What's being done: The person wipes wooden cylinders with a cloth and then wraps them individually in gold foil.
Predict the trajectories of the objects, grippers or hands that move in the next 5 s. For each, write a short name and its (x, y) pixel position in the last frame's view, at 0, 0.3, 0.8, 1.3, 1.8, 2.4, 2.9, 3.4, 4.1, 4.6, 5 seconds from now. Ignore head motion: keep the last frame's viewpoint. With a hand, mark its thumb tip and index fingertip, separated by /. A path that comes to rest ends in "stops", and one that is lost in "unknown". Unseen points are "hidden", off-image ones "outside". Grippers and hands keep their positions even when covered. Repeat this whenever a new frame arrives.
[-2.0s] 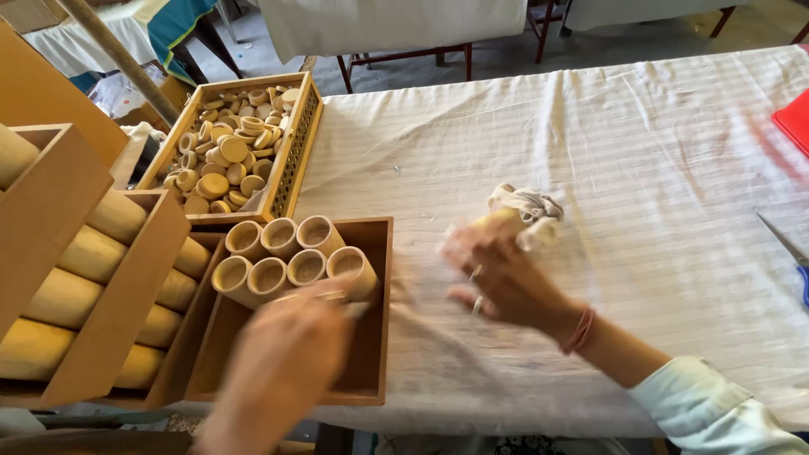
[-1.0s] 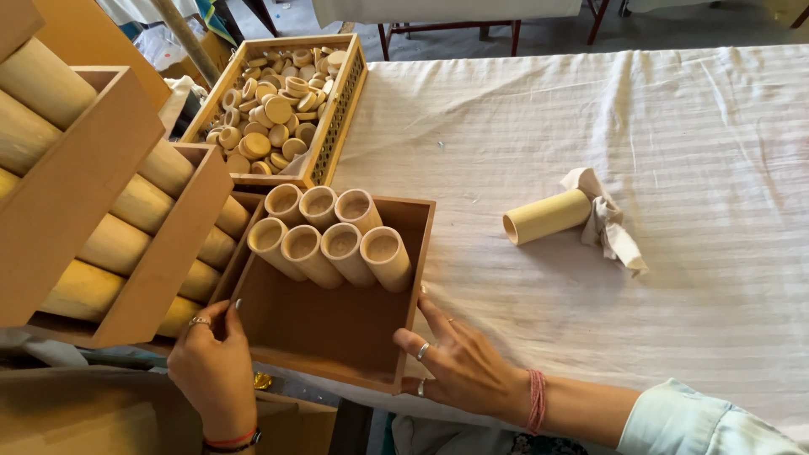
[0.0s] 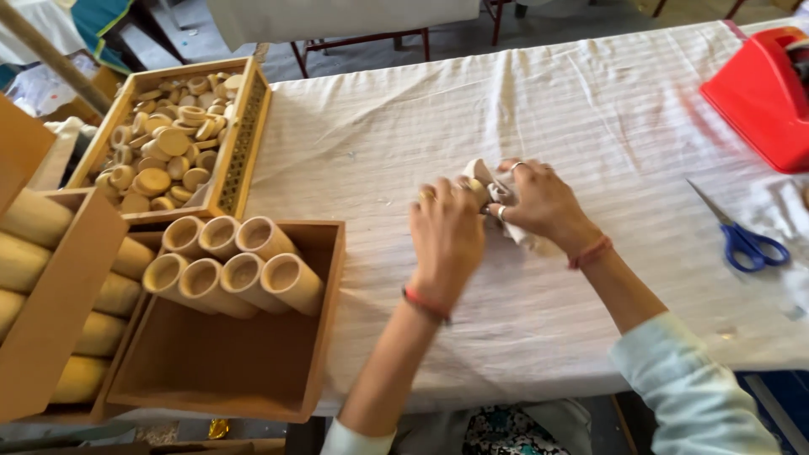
wooden cylinder: (468, 192) (448, 179) (455, 241) (450, 247) (438, 175) (418, 177) (422, 164) (447, 193) (453, 184) (454, 192) (452, 204)
off-white wiping cloth: (501, 200) (504, 171) (497, 220) (498, 201) (474, 133) (429, 139) (421, 144) (449, 180) (476, 137) (467, 132) (471, 146)
left hand: (476, 213)/(463, 189) (464, 189)/(441, 181) (461, 228)/(445, 201) (441, 240)/(433, 202) (434, 152)/(420, 149) (412, 164)/(435, 166) (416, 176)/(439, 171) (446, 173)/(449, 164) (449, 180)/(444, 158) (461, 188)/(441, 164) (445, 175)/(459, 171)
right hand: (493, 199)/(509, 157) (496, 175)/(501, 173) (500, 242)/(498, 218) (508, 241)/(509, 212) (483, 177)/(477, 166) (439, 199)/(428, 165) (432, 194)/(424, 156) (463, 182)/(468, 155) (489, 154)/(474, 145) (479, 155)/(471, 158) (481, 158)/(473, 167)

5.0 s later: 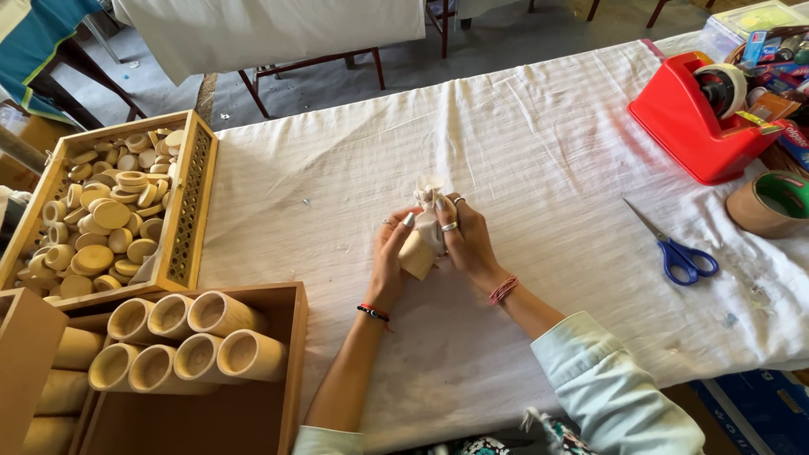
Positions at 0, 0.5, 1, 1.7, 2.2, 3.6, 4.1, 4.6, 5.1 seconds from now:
wooden cylinder: (420, 248) (411, 232) (409, 231) (407, 233) (401, 231) (387, 222) (416, 216) (395, 238) (396, 225)
off-white wiping cloth: (431, 212) (435, 202) (437, 212) (491, 162) (463, 189) (409, 245) (428, 221) (416, 260) (413, 252)
left hand: (410, 220)/(422, 212) (399, 218)/(410, 205) (405, 225)/(417, 213) (396, 218)/(414, 206) (388, 217)/(406, 205) (373, 220)/(401, 206) (407, 219)/(403, 199) (370, 215)/(395, 213) (404, 214)/(389, 230)
right hand: (443, 202)/(437, 209) (453, 201)/(443, 212) (456, 197)/(446, 199) (503, 169)/(498, 166) (496, 167)/(489, 171) (409, 248)/(402, 213) (431, 227)/(425, 206) (414, 239)/(407, 235) (421, 274)/(419, 232)

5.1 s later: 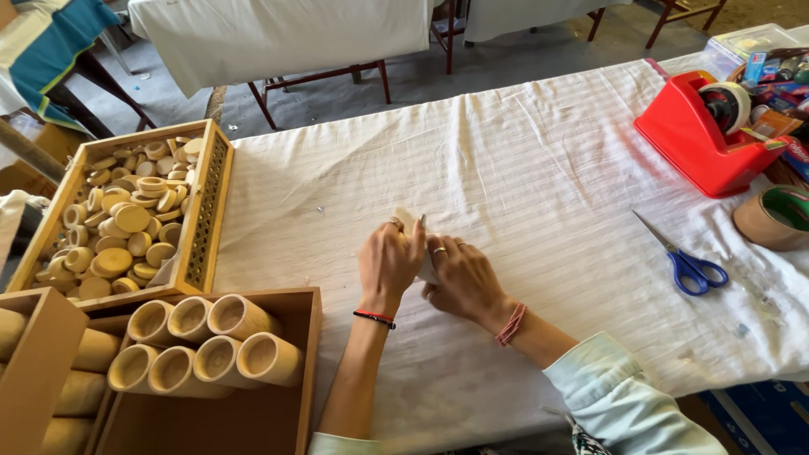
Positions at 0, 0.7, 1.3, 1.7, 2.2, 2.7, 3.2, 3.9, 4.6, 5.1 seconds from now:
wooden cylinder: (407, 233) (410, 257) (411, 257) (418, 258) (402, 244) (459, 246) (453, 249) (466, 240) (399, 215) (471, 246)
off-white wiping cloth: (423, 259) (425, 267) (433, 296) (426, 275) (434, 279) (473, 218) (473, 220) (483, 225) (421, 249) (481, 210)
left hand: (415, 221)/(400, 237) (393, 224)/(395, 243) (377, 218)/(404, 227) (409, 232)/(407, 248) (360, 218)/(379, 220) (472, 258)/(452, 230) (434, 236)/(460, 259) (472, 253)/(448, 225) (392, 228)/(391, 210) (469, 259)/(452, 226)
right hand: (431, 282)/(430, 240) (423, 288)/(427, 238) (424, 283)/(415, 272) (426, 295)/(428, 250) (438, 248)/(419, 249) (474, 206)/(472, 215) (477, 203)/(468, 209) (487, 206)/(475, 214) (412, 263)/(428, 212) (491, 207)/(463, 199)

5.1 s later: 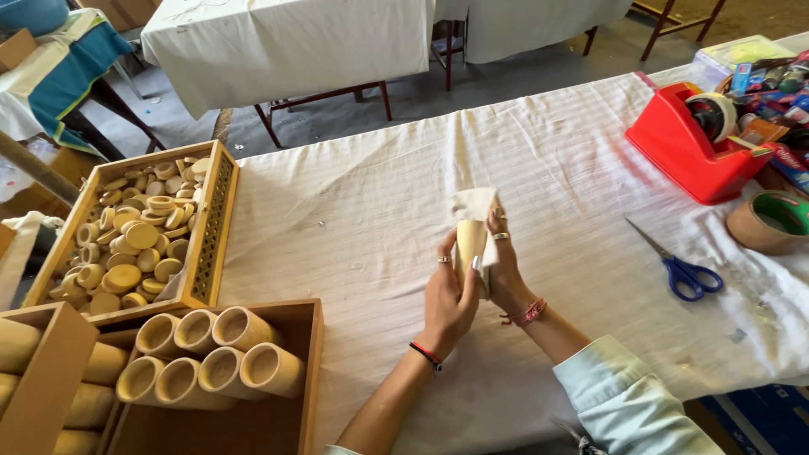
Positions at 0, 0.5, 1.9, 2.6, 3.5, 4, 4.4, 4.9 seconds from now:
wooden cylinder: (470, 250) (442, 238) (440, 241) (434, 238) (459, 256) (441, 252) (450, 257) (459, 258)
off-white wiping cloth: (479, 215) (461, 258) (454, 273) (439, 276) (467, 270) (449, 268) (471, 289) (465, 282)
left hand: (469, 263)/(452, 232) (444, 253)/(425, 226) (439, 253)/(421, 227) (450, 270)/(411, 217) (470, 299)/(450, 225) (437, 285)/(422, 223) (471, 301)/(427, 219) (478, 309)/(444, 227)
right hand: (489, 211)/(462, 205) (461, 240)/(449, 228) (453, 251)/(438, 244) (438, 257)/(422, 249) (442, 248)/(440, 234) (432, 275)/(444, 244) (455, 250)/(431, 248) (450, 261)/(440, 243)

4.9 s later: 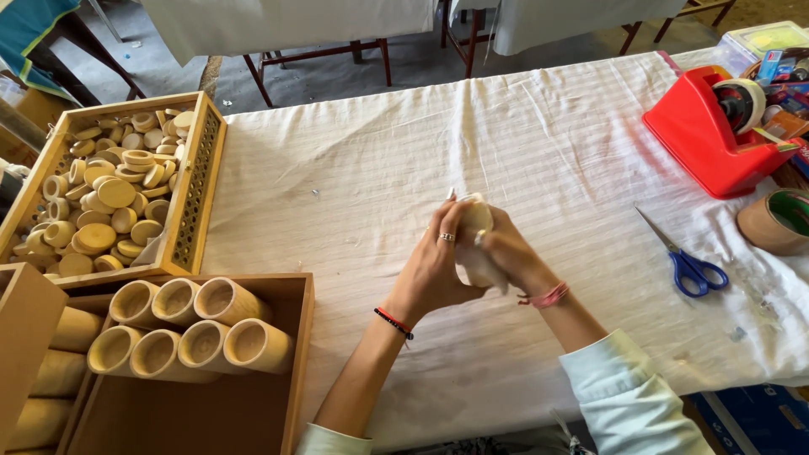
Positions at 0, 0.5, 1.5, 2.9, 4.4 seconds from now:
wooden cylinder: (474, 234) (445, 224) (467, 219) (451, 215) (458, 223)
off-white wiping cloth: (478, 259) (450, 241) (488, 231) (497, 206) (475, 194)
left hand: (491, 287)/(464, 200) (451, 262)/(429, 194) (492, 250)/(445, 184) (441, 217)/(430, 216) (423, 225)/(449, 230)
right hand: (465, 237)/(453, 218) (437, 258)/(457, 216) (491, 198)/(475, 221) (494, 189)/(486, 193) (485, 194)/(476, 206)

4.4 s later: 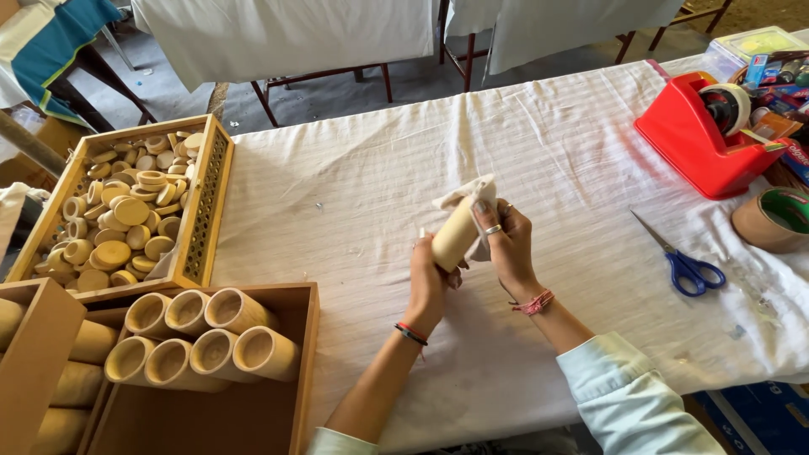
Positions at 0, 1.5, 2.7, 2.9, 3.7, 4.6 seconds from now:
wooden cylinder: (458, 233) (483, 236) (449, 233) (446, 234) (444, 226) (465, 226)
off-white wiping cloth: (473, 205) (498, 196) (463, 231) (464, 240) (472, 255) (478, 237)
left hand: (424, 236)/(449, 240) (479, 259)/(457, 230) (450, 249)/(424, 215) (463, 260)/(418, 205) (473, 274)/(411, 194) (489, 265)/(440, 215)
right hand: (483, 204)/(474, 216) (505, 203)/(472, 193) (477, 220)/(442, 223) (463, 219)/(434, 226) (475, 214)/(434, 233) (484, 213)/(454, 226)

